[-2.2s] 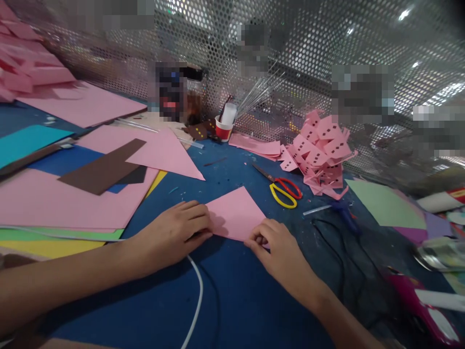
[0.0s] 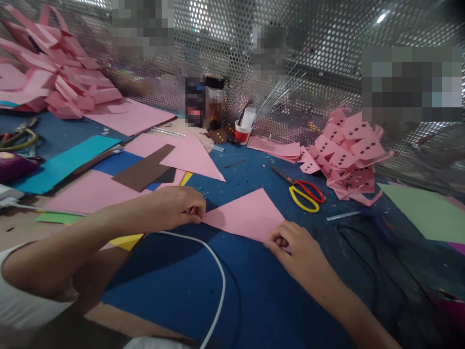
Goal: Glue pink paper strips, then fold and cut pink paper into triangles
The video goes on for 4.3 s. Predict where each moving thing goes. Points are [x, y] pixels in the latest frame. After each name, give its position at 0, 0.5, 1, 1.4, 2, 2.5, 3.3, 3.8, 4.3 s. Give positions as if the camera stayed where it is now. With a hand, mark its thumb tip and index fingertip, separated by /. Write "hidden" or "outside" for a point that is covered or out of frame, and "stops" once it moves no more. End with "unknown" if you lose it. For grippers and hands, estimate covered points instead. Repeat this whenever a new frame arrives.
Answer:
left hand: [201, 216]/[199, 220] [200, 217]/[197, 220] [226, 227]/[222, 230] [226, 223]/[223, 223] [223, 223]/[235, 231] [217, 226]/[235, 236] [214, 227]/[238, 236] [221, 241]/[235, 240] [231, 246]/[251, 241]

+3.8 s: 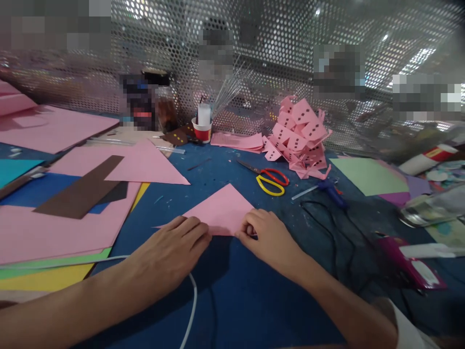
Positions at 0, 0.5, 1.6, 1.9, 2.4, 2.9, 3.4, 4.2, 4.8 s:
left hand: [192, 247]/[209, 242] [204, 250]/[224, 238] [212, 249]/[231, 237] [211, 248]/[234, 236] [211, 247]/[238, 234] [210, 247]/[235, 237] [212, 247]/[237, 237] [210, 246]/[236, 236] [216, 248]/[231, 237]
right hand: [240, 232]/[245, 235] [239, 231]/[244, 234] [257, 231]/[256, 233] [265, 232]/[263, 234] [276, 233]/[271, 234] [282, 233]/[273, 231] [287, 233]/[275, 231] [284, 232]/[278, 230] [257, 226]/[255, 228]

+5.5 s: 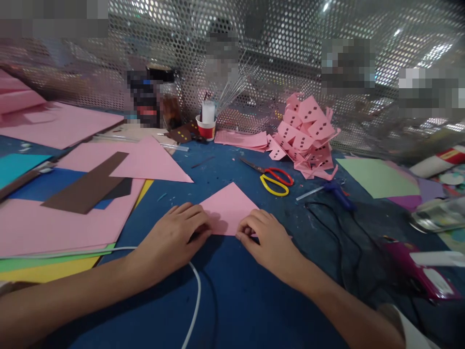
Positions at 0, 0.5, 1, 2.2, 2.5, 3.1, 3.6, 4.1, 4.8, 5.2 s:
left hand: [210, 228]/[209, 231] [212, 226]/[211, 229] [206, 228]/[208, 230] [191, 228]/[193, 229] [190, 227]/[190, 231] [185, 228]/[183, 232] [180, 227]/[177, 230] [175, 227]/[169, 229] [169, 226]/[161, 229] [166, 226]/[157, 229]

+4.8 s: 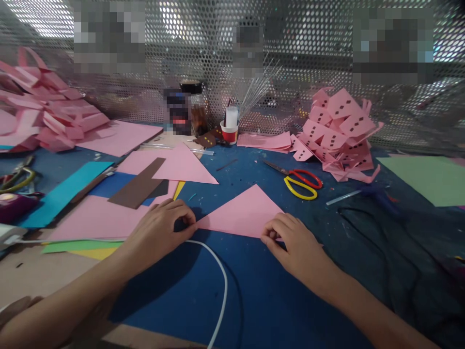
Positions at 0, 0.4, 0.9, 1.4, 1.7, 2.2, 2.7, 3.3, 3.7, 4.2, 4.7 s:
left hand: [199, 223]/[192, 225] [196, 223]/[188, 225] [188, 215]/[189, 212] [228, 225]/[225, 228] [235, 228]/[225, 230] [229, 227]/[226, 228] [222, 227]/[223, 228] [219, 224]/[217, 226] [217, 225]/[216, 226] [210, 224]/[212, 225] [203, 224]/[205, 223]

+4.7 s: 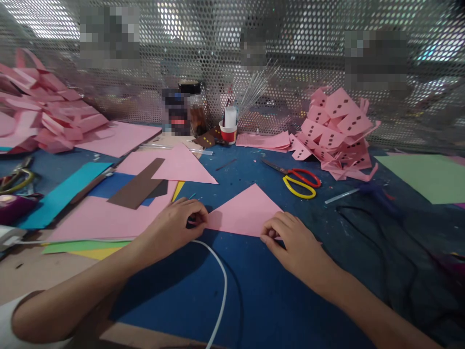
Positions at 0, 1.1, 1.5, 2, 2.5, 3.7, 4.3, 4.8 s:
left hand: [202, 223]/[204, 223] [220, 232]/[228, 234] [225, 228]/[230, 231] [226, 223]/[228, 229] [226, 226]/[227, 231] [226, 223]/[219, 224] [218, 221]/[215, 226] [217, 220]/[213, 223]
right hand: [266, 235]/[266, 239] [265, 235]/[265, 236] [267, 236]/[266, 240] [268, 234]/[266, 240] [264, 233]/[264, 237] [268, 231]/[272, 236] [275, 232]/[274, 236] [277, 229]/[281, 235]

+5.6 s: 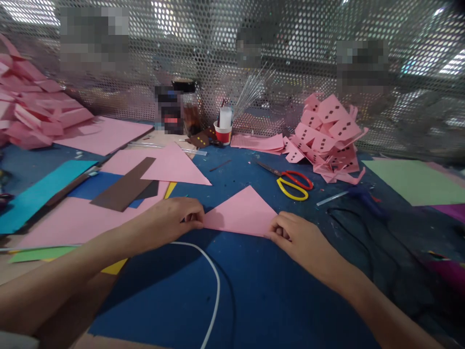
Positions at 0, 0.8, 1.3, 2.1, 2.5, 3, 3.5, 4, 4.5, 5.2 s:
left hand: [203, 222]/[201, 225] [196, 219]/[191, 221] [199, 221]/[192, 222] [200, 221]/[200, 224] [225, 224]/[218, 228] [227, 224]/[233, 228] [224, 229]/[244, 233] [224, 230]/[243, 235] [224, 233]/[242, 235] [221, 233]/[245, 233]
right hand: [272, 231]/[274, 237] [272, 232]/[277, 238] [271, 231]/[277, 237] [269, 232]/[277, 237] [267, 232]/[276, 237] [267, 233]/[276, 237] [271, 234]/[275, 237] [281, 234]/[284, 239] [289, 233]/[292, 239] [298, 236]/[296, 238]

